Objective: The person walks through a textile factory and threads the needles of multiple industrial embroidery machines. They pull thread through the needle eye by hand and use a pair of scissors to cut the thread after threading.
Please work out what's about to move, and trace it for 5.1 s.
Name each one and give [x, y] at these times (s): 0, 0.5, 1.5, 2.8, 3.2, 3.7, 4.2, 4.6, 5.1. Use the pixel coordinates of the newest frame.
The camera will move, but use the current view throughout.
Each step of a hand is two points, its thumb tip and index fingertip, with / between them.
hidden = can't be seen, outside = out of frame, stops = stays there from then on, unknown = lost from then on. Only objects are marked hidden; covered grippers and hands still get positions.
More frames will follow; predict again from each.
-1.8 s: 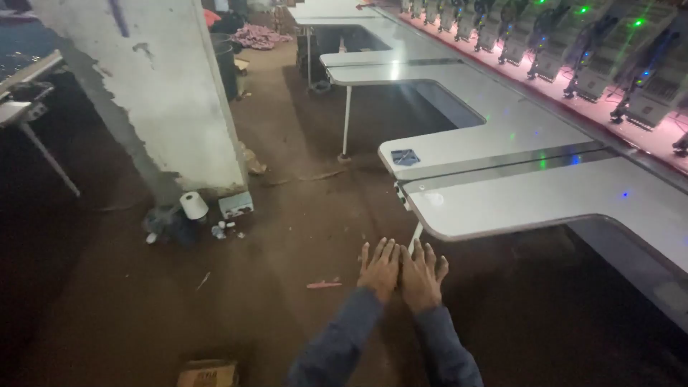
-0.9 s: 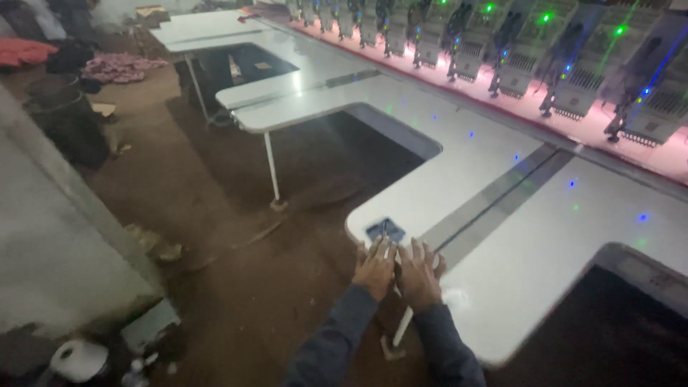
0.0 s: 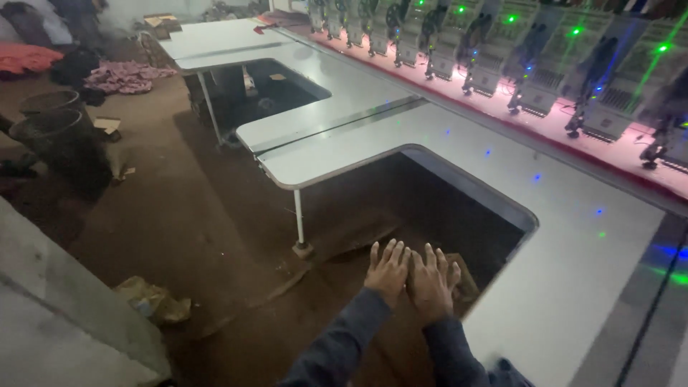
left hand: [401, 286]/[407, 251] [365, 204]/[373, 187] [392, 150]/[403, 140] [231, 121]/[229, 113] [205, 112]/[196, 97] [227, 87]/[225, 74] [257, 59]/[266, 50] [288, 58]/[297, 50] [323, 48]/[329, 42]
right hand: [410, 281]/[414, 253] [381, 210]/[379, 189] [407, 162]/[407, 144] [232, 117]/[229, 109] [204, 106]/[200, 96] [226, 80]/[227, 72] [266, 65]/[270, 53] [296, 65]/[301, 53] [323, 42]/[330, 41]

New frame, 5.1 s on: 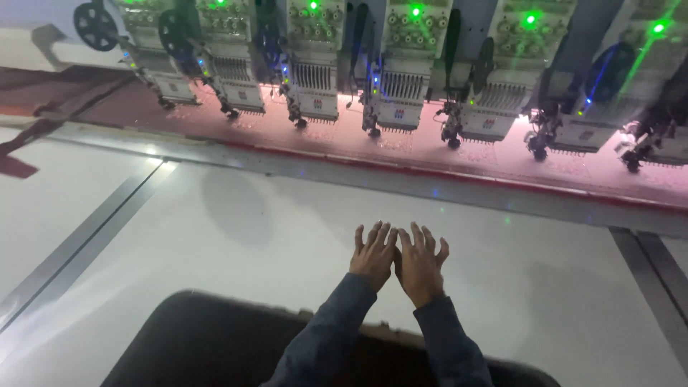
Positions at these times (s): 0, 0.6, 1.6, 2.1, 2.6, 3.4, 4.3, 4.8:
left hand: [385, 259]/[395, 232] [412, 192]/[420, 174] [437, 170]/[438, 162] [433, 167]/[436, 154] [428, 167]/[432, 154] [445, 163]/[448, 164] [435, 162]/[440, 161] [433, 166]/[435, 167]
right hand: [393, 252]/[400, 233] [417, 183]/[424, 172] [440, 167]/[439, 165] [436, 154]/[444, 155] [438, 154]/[446, 157] [446, 150]/[443, 150] [442, 135]/[440, 136] [447, 154]/[444, 151]

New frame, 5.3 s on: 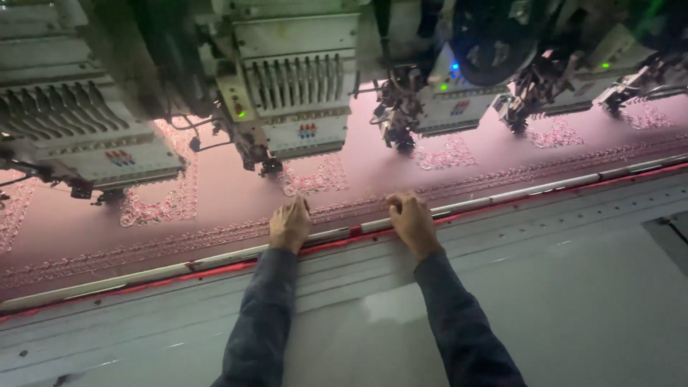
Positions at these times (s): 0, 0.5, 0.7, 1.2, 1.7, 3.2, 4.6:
left hand: [304, 209]/[306, 212] [383, 203]/[381, 205] [391, 193]/[390, 193] [391, 193]/[386, 186] [374, 187]/[380, 186] [422, 215]/[435, 215] [287, 264]/[293, 259]
right hand: [391, 206]/[385, 201] [399, 200]/[394, 195] [402, 185]/[402, 174] [384, 147]/[385, 149] [396, 175]/[391, 166] [390, 137]/[398, 135] [322, 244]/[319, 249]

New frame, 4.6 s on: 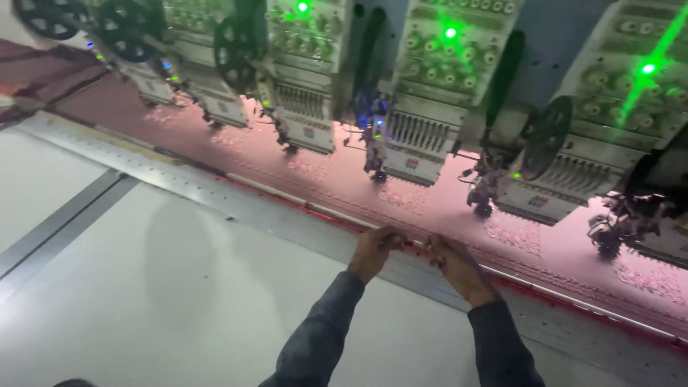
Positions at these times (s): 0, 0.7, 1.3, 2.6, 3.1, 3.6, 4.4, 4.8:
left hand: [401, 237]/[406, 237] [354, 238]/[358, 235] [386, 234]/[393, 230] [364, 209]/[371, 209] [405, 232]/[410, 230] [434, 241]/[437, 240] [484, 246]/[484, 245] [495, 234]/[494, 234]
right hand: [430, 237]/[426, 239] [338, 248]/[335, 237] [419, 209]/[411, 216] [366, 206]/[364, 202] [431, 228]/[424, 235] [485, 245]/[479, 252] [523, 239]/[518, 235] [516, 225]/[517, 223]

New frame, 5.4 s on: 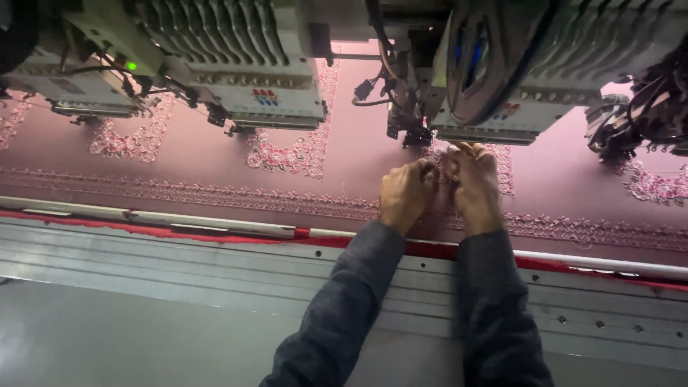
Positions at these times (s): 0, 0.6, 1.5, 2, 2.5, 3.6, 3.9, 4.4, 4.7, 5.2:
thin embroidery thread: [442, 159] [434, 152] [429, 157] [423, 170] [440, 170] [437, 170] [446, 176] [433, 166] [442, 171] [445, 175]
left hand: [432, 174]/[432, 167] [433, 166]/[432, 163] [420, 157]/[422, 156] [424, 156]/[426, 156] [428, 173]/[440, 174] [424, 169]/[441, 164] [449, 204]/[459, 199] [433, 150]/[439, 149] [429, 175]/[442, 175] [430, 201]/[444, 195]
right hand: [449, 150]/[452, 144] [436, 148]/[444, 143] [436, 160]/[433, 149] [432, 194]/[415, 180] [457, 174]/[446, 159] [455, 173]/[440, 160] [451, 161]/[443, 154] [441, 186]/[428, 175] [458, 174]/[450, 156] [455, 162]/[448, 147]

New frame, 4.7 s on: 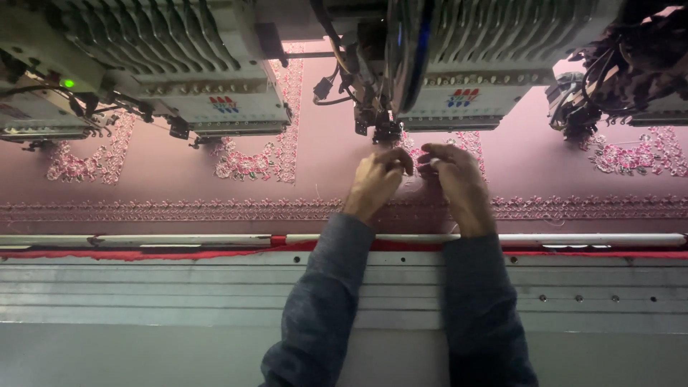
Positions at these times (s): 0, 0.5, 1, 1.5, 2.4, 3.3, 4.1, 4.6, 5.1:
left hand: [403, 169]/[417, 167] [406, 194]/[420, 187] [396, 166]/[410, 157] [399, 163]/[414, 161] [407, 172]/[419, 167] [387, 155]/[404, 150] [424, 189]/[427, 184] [415, 177]/[421, 169] [403, 157]/[415, 158]
right hand: [430, 164]/[421, 148] [425, 153]/[417, 139] [425, 163]/[410, 160] [432, 163]/[416, 151] [423, 140]/[420, 128] [416, 156]/[414, 148] [433, 140]/[425, 140] [421, 141]/[414, 121] [429, 148]/[422, 137]

